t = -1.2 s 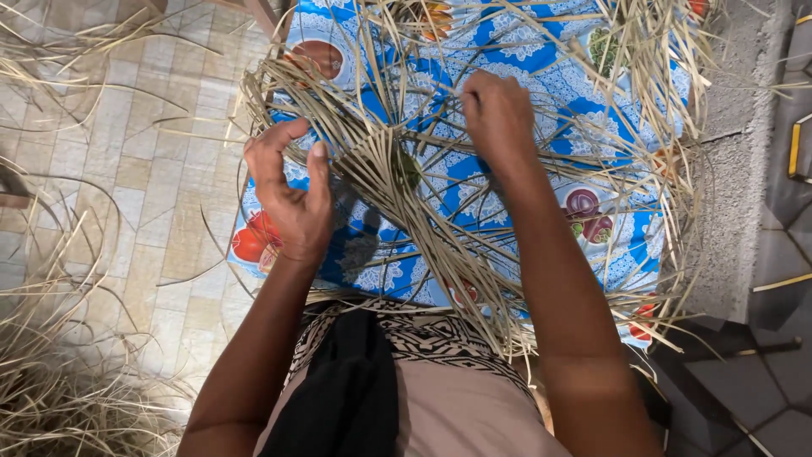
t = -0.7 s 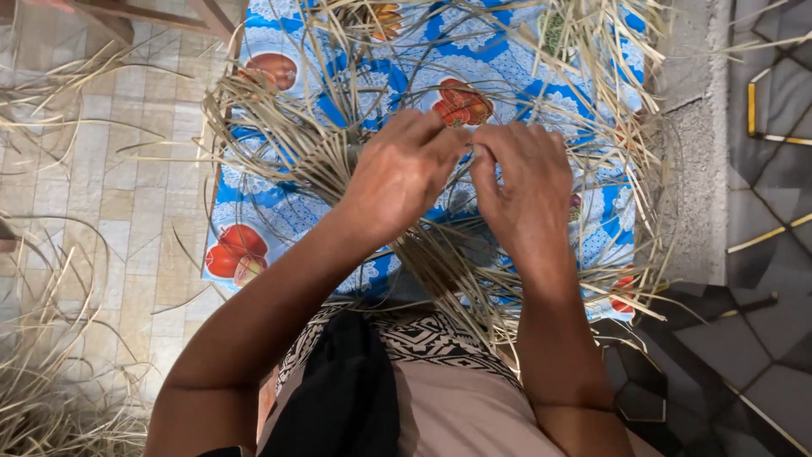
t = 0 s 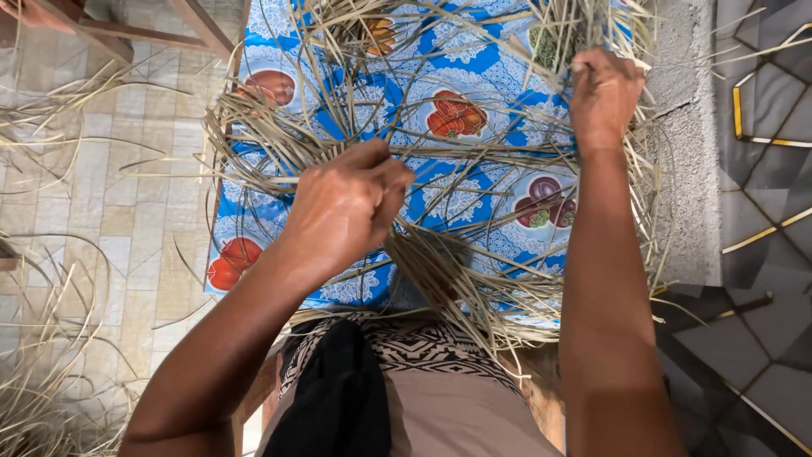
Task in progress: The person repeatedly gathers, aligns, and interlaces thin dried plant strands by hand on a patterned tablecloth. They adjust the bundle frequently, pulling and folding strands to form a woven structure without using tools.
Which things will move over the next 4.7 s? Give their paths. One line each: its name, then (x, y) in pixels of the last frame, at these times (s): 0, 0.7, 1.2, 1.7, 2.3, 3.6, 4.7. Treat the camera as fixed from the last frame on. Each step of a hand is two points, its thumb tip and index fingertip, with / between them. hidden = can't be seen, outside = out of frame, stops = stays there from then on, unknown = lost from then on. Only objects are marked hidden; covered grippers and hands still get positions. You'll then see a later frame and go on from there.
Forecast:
long thin dried plant strand: hidden hidden (411, 95) (426, 108) (404, 71) (389, 73) (488, 83)
left hand: (394, 180)/(395, 198) (341, 180)/(354, 162) (346, 180)/(356, 162) (399, 116)/(418, 96) (381, 84)/(403, 72) (350, 92)/(368, 85) (470, 89)/(462, 118)
right hand: (581, 61)/(571, 75) (637, 60)/(641, 64) (412, 100)/(411, 104) (453, 110)/(436, 111) (415, 89)/(415, 86) (451, 104)/(435, 76) (497, 76)/(493, 82)

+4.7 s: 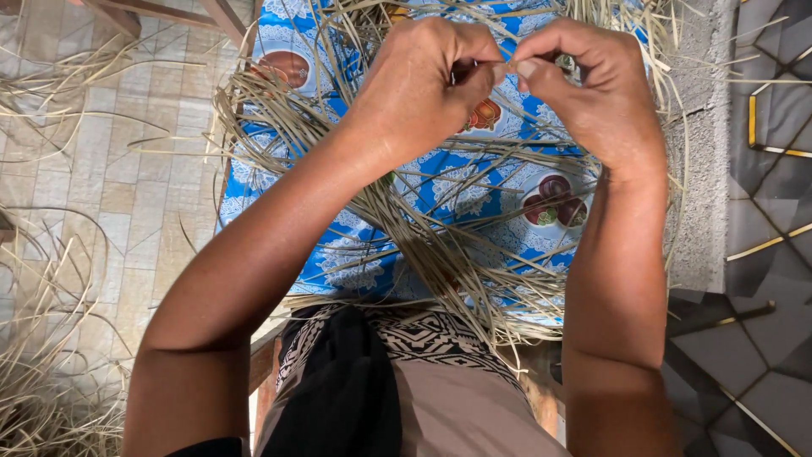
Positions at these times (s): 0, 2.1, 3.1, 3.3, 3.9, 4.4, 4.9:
long thin dried plant strand: (510, 66) (477, 110) (489, 134) (500, 136) (499, 110) (509, 76) (505, 80)
left hand: (493, 70)/(483, 100) (420, 108)/(423, 106) (433, 125)/(436, 135) (441, 130)/(443, 132) (468, 91)/(483, 96) (473, 92)/(479, 93) (481, 73)/(488, 82)
right hand: (519, 60)/(514, 66) (769, 131)/(769, 88) unknown

